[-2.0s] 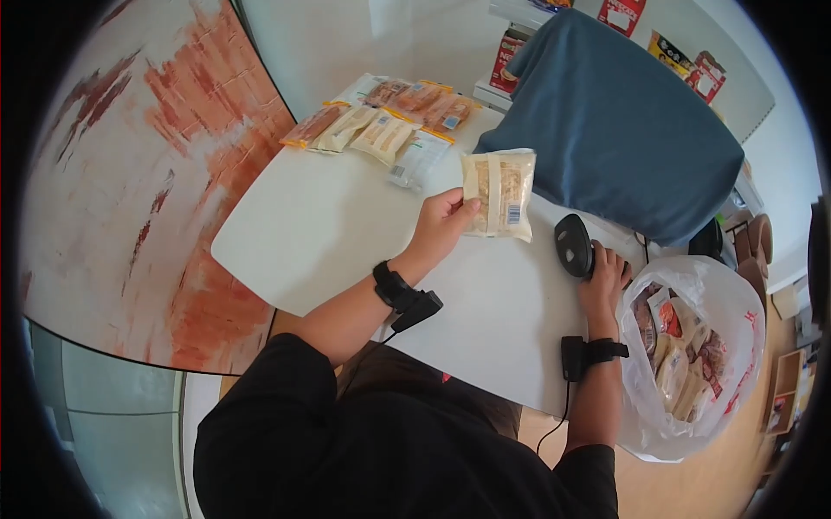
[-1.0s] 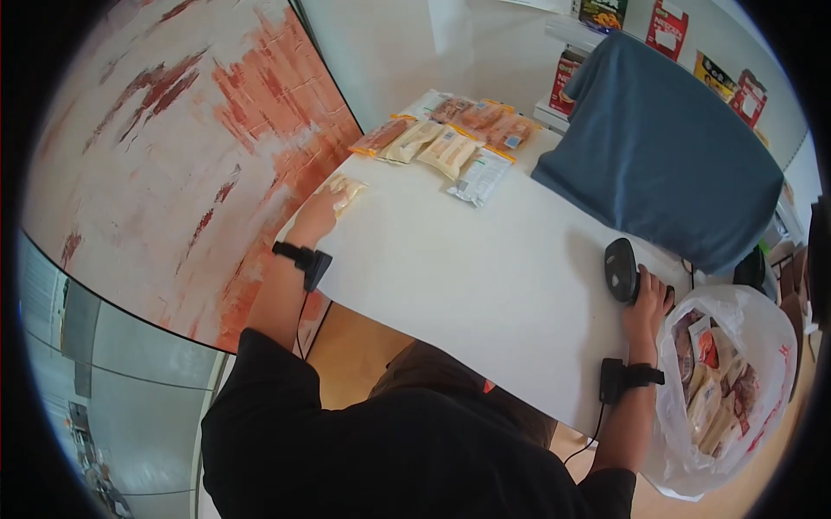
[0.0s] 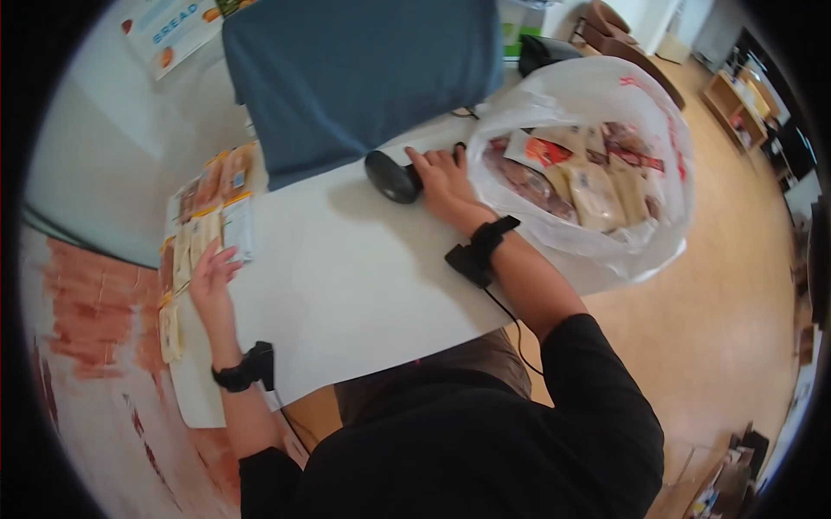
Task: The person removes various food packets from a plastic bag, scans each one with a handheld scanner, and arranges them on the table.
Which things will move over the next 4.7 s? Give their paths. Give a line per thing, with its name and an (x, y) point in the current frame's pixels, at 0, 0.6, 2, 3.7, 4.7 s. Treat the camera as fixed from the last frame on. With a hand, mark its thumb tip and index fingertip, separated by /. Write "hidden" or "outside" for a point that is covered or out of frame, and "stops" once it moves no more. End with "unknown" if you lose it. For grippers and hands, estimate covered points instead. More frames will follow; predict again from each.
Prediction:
black handheld barcode scanner: (405, 174) (405, 174) (409, 171) (382, 221) (407, 173)
cream snack packet: (593, 196) (576, 185) (292, 216) stops
left hand: (222, 261)/(219, 239) (329, 233)/(337, 223) (302, 240)/(302, 221) stops
right hand: (434, 183)/(412, 151) (564, 182)/(578, 157) (428, 183)/(408, 159) (388, 224)/(379, 211) (428, 182)/(406, 155)

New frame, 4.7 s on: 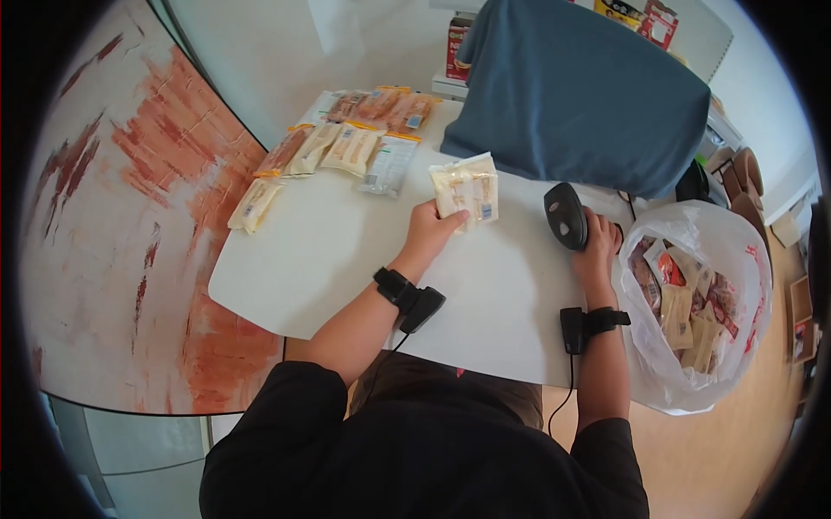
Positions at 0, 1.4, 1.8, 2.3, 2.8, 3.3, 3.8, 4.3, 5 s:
cream snack packet: (465, 191) (301, 204) (297, 195) (294, 205) stops
long cream snack packet: (702, 345) (702, 345) (702, 345) (702, 345) (702, 345) (706, 343) (709, 319) (520, 228) (483, 182)
left hand: (466, 215)/(465, 203) (310, 226)/(308, 211) (305, 215)/(303, 202) (481, 204)/(493, 202) (492, 206)/(503, 204) (494, 212)/(507, 210) (493, 230)/(507, 220) (498, 222)/(509, 226) (473, 196)/(468, 185)
right hand: (585, 239)/(584, 207) (581, 244)/(575, 210) (579, 243)/(574, 211) (585, 249)/(580, 209) (601, 243)/(607, 197) (689, 355)/(720, 345) (699, 334)/(736, 316) (551, 259)/(538, 207) (588, 251)/(588, 207)

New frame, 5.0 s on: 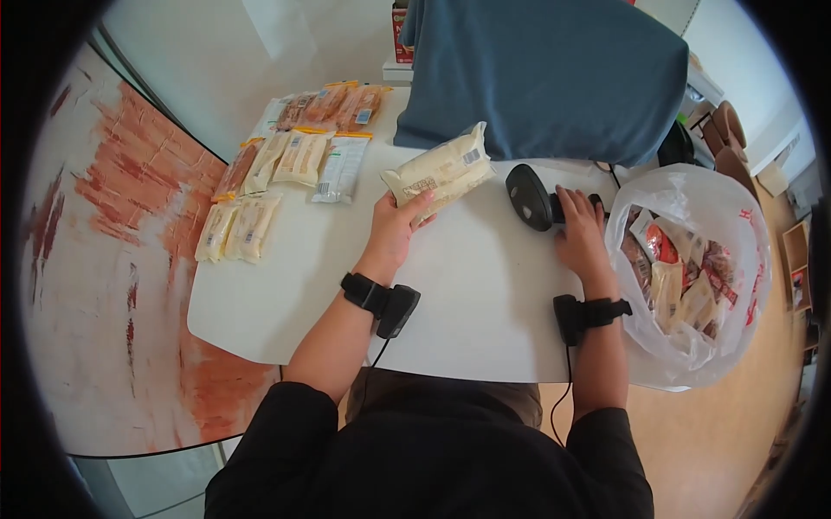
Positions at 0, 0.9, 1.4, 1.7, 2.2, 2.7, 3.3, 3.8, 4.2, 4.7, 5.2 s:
black handheld barcode scanner: (543, 202) (527, 225) (535, 218) (536, 218) (537, 213) (549, 209) stops
long cream snack packet: (439, 174) (442, 176) (447, 179) (448, 180) (443, 176) (442, 187) (296, 246) (289, 236) stops
left hand: (428, 192)/(423, 180) (434, 199)/(424, 178) (439, 203)/(429, 183) (440, 205)/(430, 182) (432, 195)/(427, 180) (406, 200)/(421, 195) (278, 265)/(291, 254) (286, 284)/(302, 278) (299, 292)/(306, 279) (317, 314)/(334, 302) (391, 174)/(397, 162)
right hand: (567, 233)/(561, 185) (541, 231)/(540, 214) (547, 225)/(549, 206) (547, 225)/(550, 206) (552, 222)/(552, 200) (570, 223)/(567, 189) (570, 224)/(565, 193) (569, 224)/(565, 194) (572, 227)/(565, 194) (570, 227)/(562, 194) (564, 231)/(559, 190)

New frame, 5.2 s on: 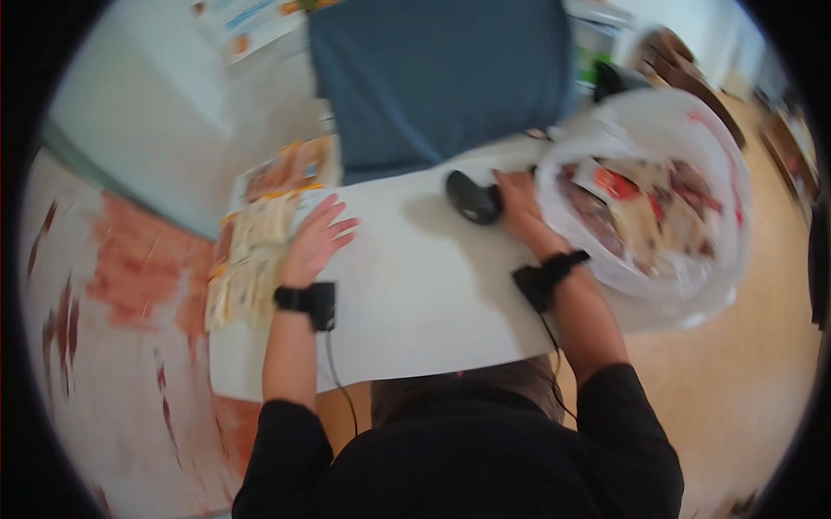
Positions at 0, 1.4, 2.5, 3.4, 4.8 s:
black handheld barcode scanner: (484, 197) (484, 197) (481, 189) (461, 227) (485, 197)
cream snack packet: (638, 230) (599, 164) (368, 205) (382, 217) (266, 292)
left hand: (333, 212)/(339, 200) (385, 235)/(396, 230) (367, 226)/(370, 214) (370, 234)/(374, 216) (229, 307)/(231, 288)
right hand: (512, 208)/(492, 173) (620, 170)/(620, 163) (490, 201)/(480, 177) (467, 225)/(460, 213) (496, 203)/(483, 179)

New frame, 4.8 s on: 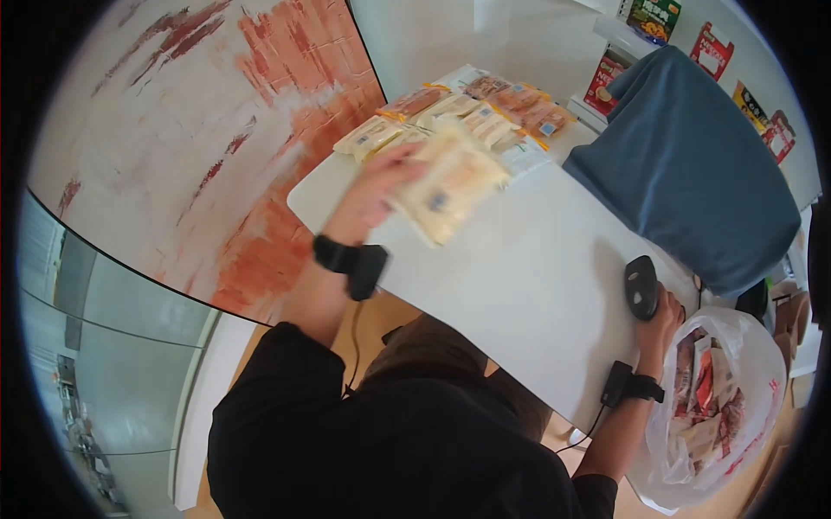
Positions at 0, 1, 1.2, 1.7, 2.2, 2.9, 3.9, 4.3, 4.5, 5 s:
black handheld barcode scanner: (647, 292) (650, 290) (649, 289) (649, 289) (649, 289) (649, 289) (609, 296) (606, 298) (607, 296) (629, 293)
cream snack packet: (445, 182) (359, 163) (324, 182) stops
cream snack packet: hidden hidden (730, 380) (723, 375) (728, 382) (574, 235) (574, 222) (572, 218) (571, 218) (575, 224)
left hand: (424, 166)/(434, 151) (382, 139)/(383, 133) (526, 189)/(532, 186) (554, 237)/(559, 239) (555, 242)/(561, 245) (570, 242)/(574, 235) (565, 232)/(566, 216) stops
right hand: (650, 304)/(659, 281) (654, 308)/(674, 281) (667, 313)/(684, 282) (723, 391)/(723, 394) (730, 399)/(726, 403) (652, 302)/(655, 282) (615, 303)/(622, 284) stops

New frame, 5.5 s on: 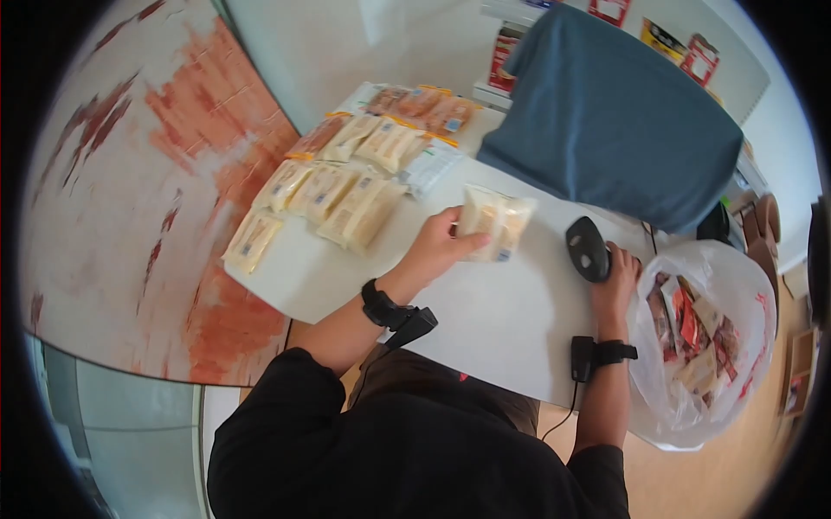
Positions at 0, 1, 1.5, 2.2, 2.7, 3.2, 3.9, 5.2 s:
black handheld barcode scanner: (595, 253) (592, 244) (602, 249) (602, 249) (602, 249) (602, 249) (580, 255) (570, 261)
cream snack packet: (495, 223) (289, 272) (291, 259) stops
red snack packet: (688, 324) (688, 324) (688, 324) (686, 315) (702, 292) (553, 290) (495, 187) (501, 195)
left hand: (486, 238)/(484, 220) (297, 271)/(284, 244) (379, 227)/(379, 212) (514, 256)/(521, 253) (518, 260)/(525, 258) (526, 290)/(544, 282) (491, 213)/(488, 207) (503, 226)/(498, 213)
right hand: (604, 270)/(609, 242) (602, 269)/(605, 239) (610, 277)/(613, 244) (688, 336)/(689, 323) (720, 307)/(719, 299) (594, 271)/(583, 257) (591, 271)/(591, 245) (580, 270)/(583, 252)

